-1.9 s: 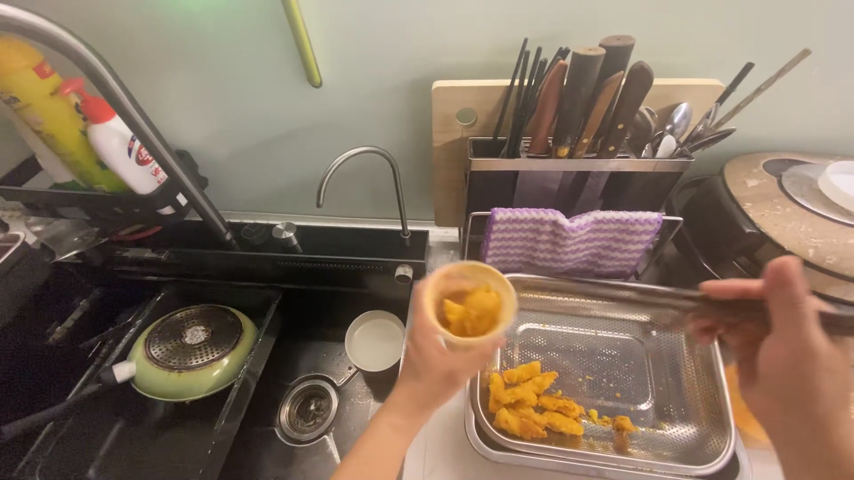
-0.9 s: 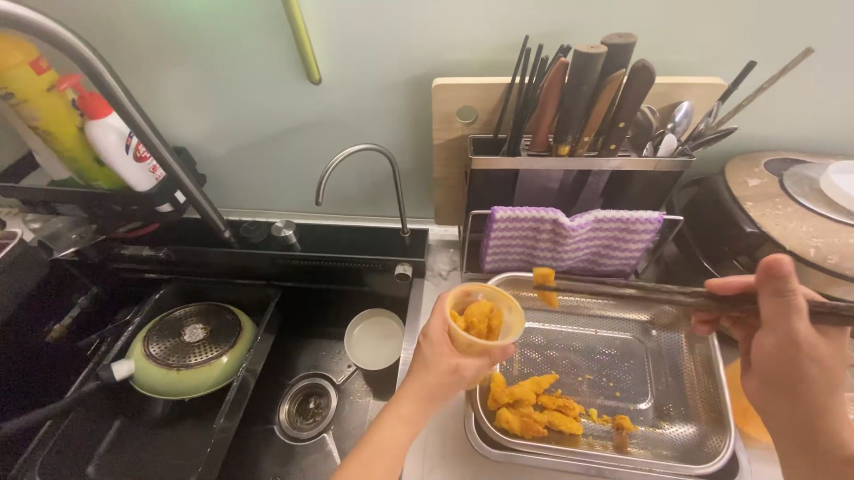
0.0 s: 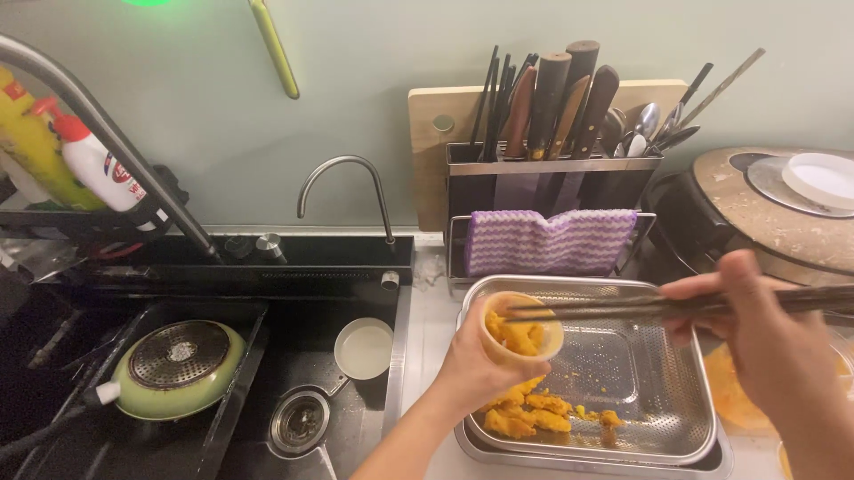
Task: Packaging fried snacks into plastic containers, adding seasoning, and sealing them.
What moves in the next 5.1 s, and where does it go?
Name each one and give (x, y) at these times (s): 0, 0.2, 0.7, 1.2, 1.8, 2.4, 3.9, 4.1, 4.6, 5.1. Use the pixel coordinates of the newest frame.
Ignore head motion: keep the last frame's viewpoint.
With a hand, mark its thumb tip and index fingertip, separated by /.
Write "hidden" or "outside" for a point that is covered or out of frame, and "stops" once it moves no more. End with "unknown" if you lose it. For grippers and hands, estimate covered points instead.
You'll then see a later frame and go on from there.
clear plastic cup with fried snacks: (519, 335) (487, 327) (529, 352) (668, 369) (717, 370) (735, 374) (766, 384) (764, 385) (755, 380) (705, 359)
pair of long dark chopsticks: (674, 305) (714, 286) (611, 421) (577, 394) stops
white plastic spoon: hidden hidden hidden hidden (799, 361) (803, 369) outside outside outside (823, 356)
left hand: (551, 368)/(523, 304) (523, 349)/(492, 290) (560, 383)/(532, 315) (708, 399)/(663, 328) (762, 396)/(706, 331) (781, 400)/(721, 333) (826, 404)/(752, 341) (824, 404)/(751, 341) (812, 401)/(743, 338) (750, 374)/(691, 316)
right hand: (730, 267)/(678, 294) (783, 260)/(717, 275) (619, 431)/(578, 402) (794, 363)/(805, 355) (801, 357)/(805, 342) (821, 353)/(819, 352) outside outside outside (853, 348)/outside

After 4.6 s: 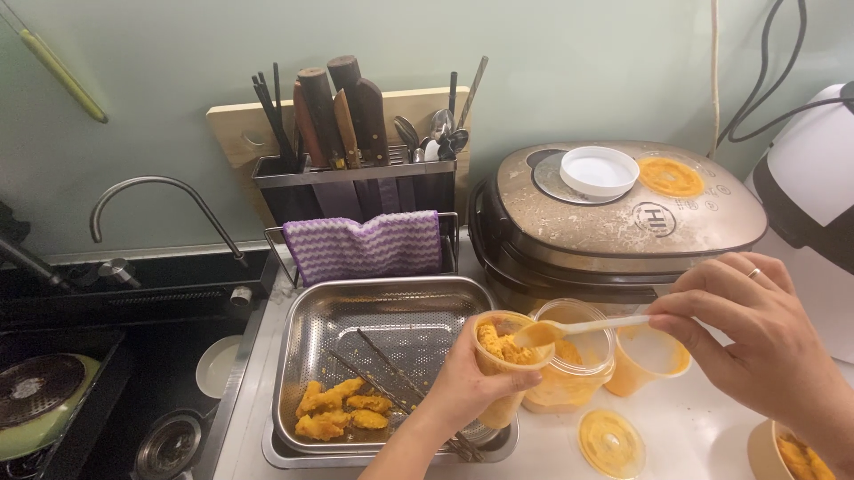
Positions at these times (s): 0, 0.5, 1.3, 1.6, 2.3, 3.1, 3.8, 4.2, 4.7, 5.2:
clear plastic cup with fried snacks: (510, 361) (476, 346) (498, 363) (510, 365) (548, 404) (575, 440) (569, 454) (568, 447) (577, 444) (580, 444)
white plastic spoon: (587, 327) (583, 333) (613, 306) (578, 316) hidden hidden hidden hidden hidden hidden
clear round cup lid dusted with seasoning: (611, 443) (611, 443) (611, 443) (611, 443) (611, 443) (618, 422) (572, 446) (570, 437) (578, 435) (581, 437)
left hand: (541, 376)/(513, 322) (504, 356)/(475, 306) (525, 386)/(501, 326) (538, 390)/(516, 327) (574, 450)/(543, 363) outside/(553, 397) (549, 433)/(550, 409) (546, 418)/(551, 403) (547, 414)/(544, 379) outside/(569, 384)
right hand: (659, 326)/(663, 317) (602, 322)/(613, 316) (680, 289)/(671, 297) (633, 311)/(638, 306) (624, 340)/(636, 318) (670, 395)/(651, 386) (579, 430)/(569, 400) (572, 457)/(566, 390) outside/(582, 381) (618, 413)/(590, 405)

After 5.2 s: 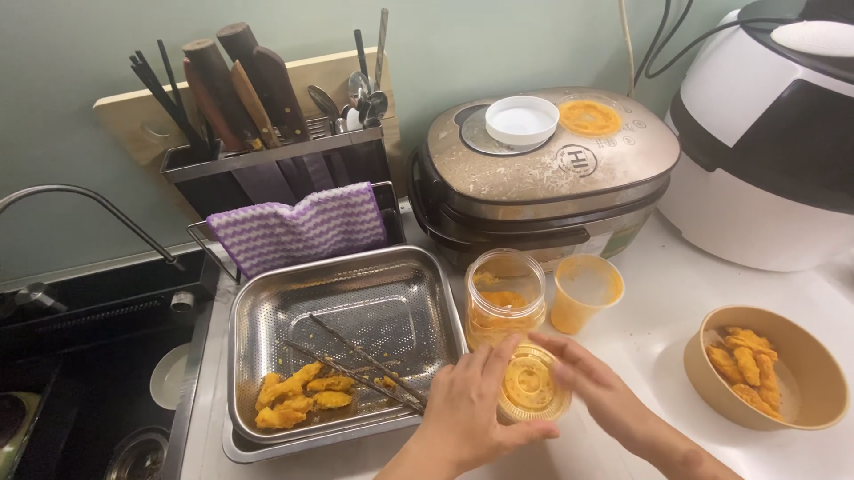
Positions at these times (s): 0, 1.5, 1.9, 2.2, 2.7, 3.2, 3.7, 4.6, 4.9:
clear plastic cup with fried snacks: (528, 388) (390, 290) (343, 351) (350, 330) (346, 339) (372, 294) (333, 340) (404, 279) (393, 291)
clear round cup lid dusted with seasoning: (530, 381) (375, 241) (326, 305) (338, 283) (334, 292) (363, 248) (316, 304) (392, 241) (381, 249)
left hand: (556, 436)/(511, 334) (247, 341)/(315, 318) (250, 340)/(311, 319) (259, 336)/(315, 316) (272, 331)/(320, 320) (283, 329)/(328, 323) (284, 338)/(335, 347) (280, 331)/(331, 317) (279, 333)/(329, 313)
right hand: (561, 353)/(538, 351) (433, 266)/(410, 242) (394, 297)/(388, 281) (376, 306)/(380, 287) (394, 292)/(399, 274) (421, 267)/(415, 251) (345, 350)/(374, 262) (444, 257)/(424, 242) (437, 267)/(414, 249)

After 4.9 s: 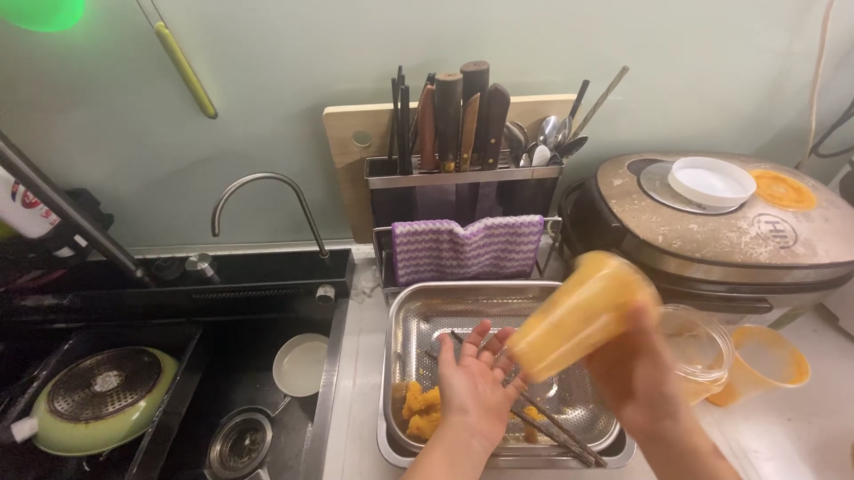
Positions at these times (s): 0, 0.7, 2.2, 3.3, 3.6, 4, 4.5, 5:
clear plastic cup with fried snacks: (582, 317) (532, 356) (585, 317) (558, 349) (568, 339) (584, 318) (549, 365) (608, 310)
clear round cup lid dusted with seasoning: (621, 277) (562, 314) (623, 279) (591, 306) (605, 298) (625, 288) (582, 324) (654, 280)
left hand: (442, 335)/(490, 326) (442, 341)/(491, 328) (443, 338)/(489, 334) (447, 345)/(495, 342) (451, 344)/(492, 344) (485, 337)/(502, 338) (504, 351)/(552, 400) (442, 338)/(516, 337)
right hand: (650, 303)/(604, 281) (577, 336)/(558, 310) (622, 310)/(580, 290) (601, 335)/(576, 315) (611, 329)/(586, 306) (646, 308)/(611, 291) (601, 359)/(582, 289) (653, 311)/(610, 281)

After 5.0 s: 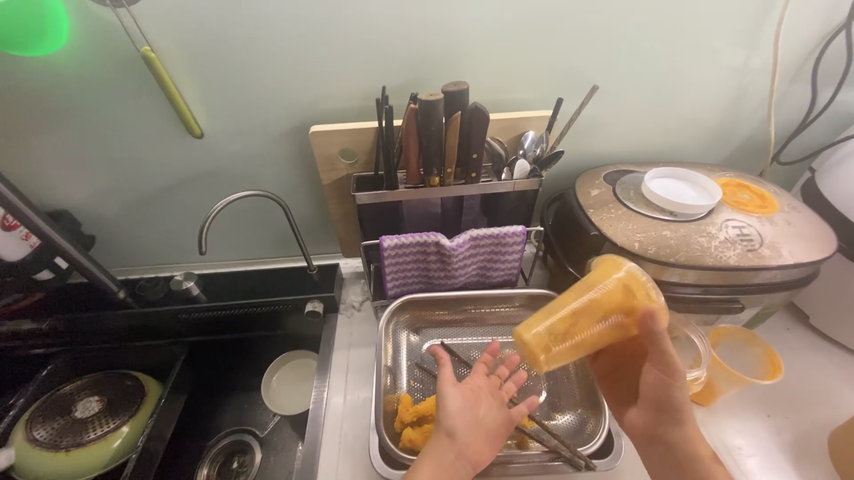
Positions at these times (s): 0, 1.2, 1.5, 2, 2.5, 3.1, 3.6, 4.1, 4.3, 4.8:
clear plastic cup with fried snacks: (590, 315) (565, 325) (559, 333) (568, 333) (526, 375) (529, 356) (599, 316) (547, 363) (555, 360) (595, 332)
clear round cup lid dusted with seasoning: (631, 284) (605, 290) (597, 293) (606, 303) (552, 337) (557, 328) (641, 284) (577, 323) (586, 314) (635, 300)
left hand: (432, 348)/(504, 344) (418, 355)/(469, 344) (420, 356)/(472, 344) (449, 350)/(479, 349) (459, 350)/(485, 355) (535, 391)/(505, 345) (457, 349)/(523, 359) (453, 365)/(507, 359) (464, 361)/(523, 359) (446, 358)/(498, 352)
right hand: (631, 313)/(591, 287) (620, 312)/(587, 290) (626, 315)/(585, 291) (596, 328)/(573, 308) (558, 360)/(545, 332) (568, 338)/(560, 319) (630, 318)/(598, 286) (584, 352)/(570, 325) (636, 329)/(610, 301) (658, 326)/(611, 299)

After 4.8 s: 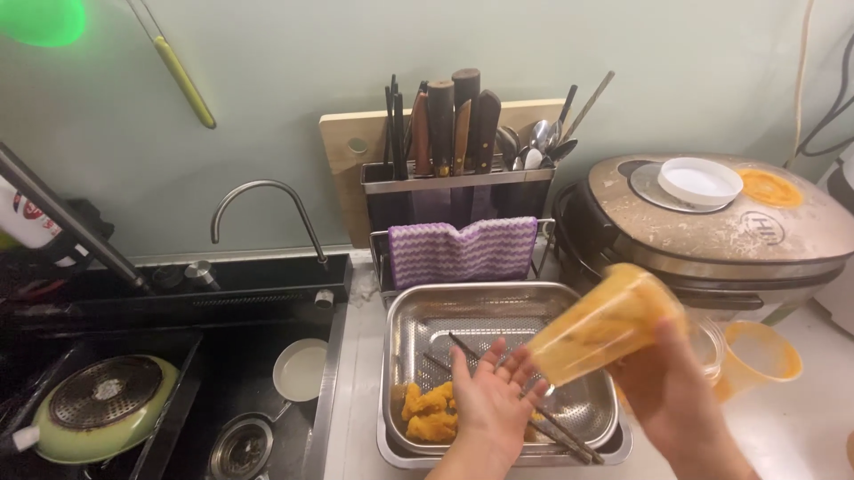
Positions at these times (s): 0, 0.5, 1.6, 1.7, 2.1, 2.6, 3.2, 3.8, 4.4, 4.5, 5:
clear plastic cup with fried snacks: (604, 325) (607, 327) (523, 341) (566, 304) (526, 351) (539, 343) (553, 351) (529, 365) (563, 336) (539, 361) (550, 346)
clear round cup lid dusted with seasoning: (647, 293) (650, 290) (554, 300) (607, 271) (556, 314) (570, 311) (589, 309) (559, 328) (603, 300) (576, 316) (589, 303)
left hand: (453, 349)/(505, 344) (483, 363)/(531, 364) (440, 325)/(487, 321) (435, 329)/(481, 326) (460, 328)/(494, 331) (490, 344)/(532, 358) (420, 352)/(478, 333) (435, 350)/(482, 339) (438, 348)/(483, 338) (443, 347)/(487, 337) (445, 344)/(486, 336)
right hand: (670, 319)/(622, 291) (642, 329)/(613, 299) (565, 321)/(547, 296) (611, 295)/(570, 267) (577, 323)/(569, 298) (579, 346)/(580, 291) (618, 326)/(585, 297) (566, 342)/(556, 320) (596, 327)/(568, 301) (602, 323)/(569, 299) (607, 321)/(579, 299)

